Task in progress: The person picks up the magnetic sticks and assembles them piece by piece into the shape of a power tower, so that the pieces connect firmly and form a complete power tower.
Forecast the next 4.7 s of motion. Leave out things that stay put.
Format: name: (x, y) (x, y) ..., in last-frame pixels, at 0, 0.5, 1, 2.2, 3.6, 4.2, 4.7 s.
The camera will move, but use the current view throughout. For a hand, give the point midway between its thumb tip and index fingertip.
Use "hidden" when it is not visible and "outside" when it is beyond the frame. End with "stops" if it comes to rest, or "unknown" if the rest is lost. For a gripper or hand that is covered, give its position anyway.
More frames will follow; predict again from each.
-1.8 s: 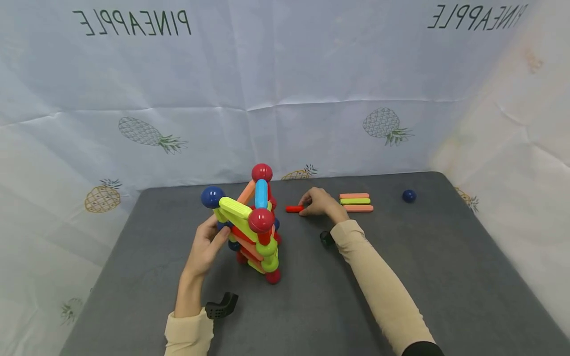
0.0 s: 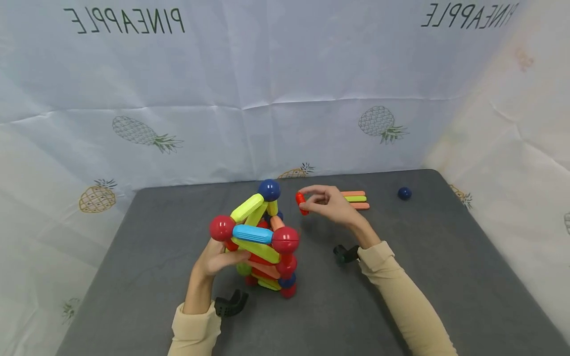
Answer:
colorful magnetic stick tower: (263, 238) (264, 244) (263, 244) (262, 245) (278, 237) (278, 228) (278, 229)
short red magnetic stick: (302, 204) (305, 202) (300, 212) (281, 214) (289, 201) (288, 193) (287, 193)
right hand: (301, 202) (305, 199) (301, 210) (277, 212) (292, 218) (290, 208) (327, 190)

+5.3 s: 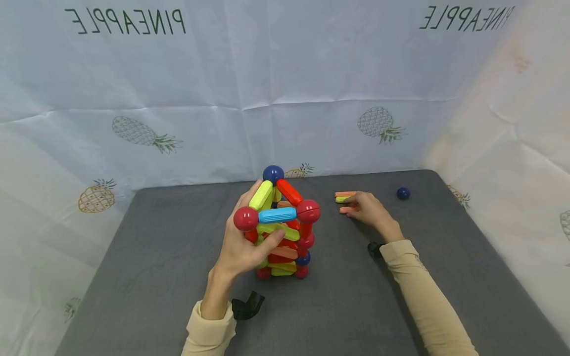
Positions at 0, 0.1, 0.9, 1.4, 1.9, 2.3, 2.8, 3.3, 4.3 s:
colorful magnetic stick tower: (280, 227) (279, 228) (280, 229) (280, 228) (281, 228) (280, 227) (280, 239) (283, 242) (284, 242)
short red magnetic stick: (289, 193) (289, 193) (289, 193) (289, 193) (289, 193) (289, 193) (296, 205) (302, 218) (303, 218)
long orange magnetic stick: (351, 210) (351, 210) (300, 173) (293, 176) (293, 176) (293, 176) (293, 200) (289, 209) (290, 209)
long yellow-green magnetic stick: (344, 200) (344, 200) (344, 200) (344, 200) (344, 200) (351, 200) (341, 188) (344, 167) (307, 170)
left hand: (273, 206) (273, 206) (275, 208) (274, 207) (273, 207) (272, 214) (271, 228) stops
right hand: (347, 211) (347, 211) (298, 161) (299, 165) (330, 186) (347, 203) (336, 192) (316, 165) (291, 179)

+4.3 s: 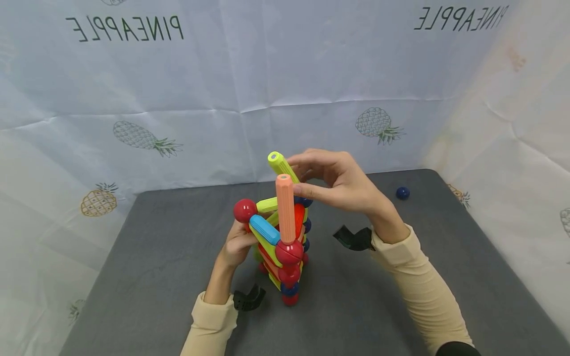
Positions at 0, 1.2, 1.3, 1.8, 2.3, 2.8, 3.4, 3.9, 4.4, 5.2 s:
colorful magnetic stick tower: (281, 242) (284, 246) (288, 241) (309, 222) (311, 219) (308, 218) (308, 218) (312, 217) stops
short red magnetic stick: (299, 219) (300, 210) (300, 209) (319, 188) (321, 182) stops
long orange magnetic stick: (286, 210) (302, 204) (308, 197) (330, 171) (330, 154) (330, 154) (330, 154) (331, 162) stops
long yellow-green magnetic stick: (285, 171) (280, 174) (283, 171) (300, 155) (301, 143) (301, 143) (301, 143) (301, 143) (315, 145) (310, 145)
long orange magnetic stick: hidden (348, 202) (350, 203) (381, 157) (353, 180) (296, 174) stops
left hand: (267, 229) (286, 243) (292, 240) (307, 218) (309, 212) (309, 216) (308, 218) (272, 204) (297, 167) (295, 153)
right hand: (287, 180) (349, 205) (350, 203) (384, 152) (358, 169) (295, 174) (290, 187) (325, 176) (327, 172) (383, 148)

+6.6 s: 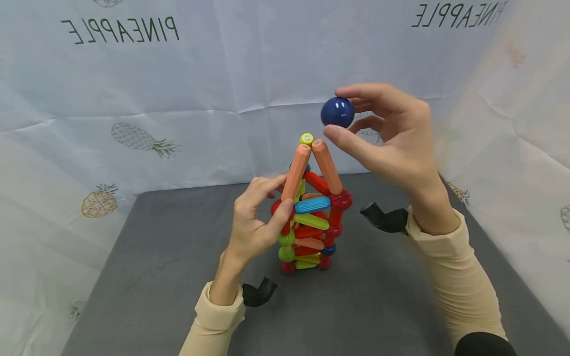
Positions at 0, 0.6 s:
dark blue magnetic ball: (338, 113) (309, 133)
right hand: (338, 111) (306, 136)

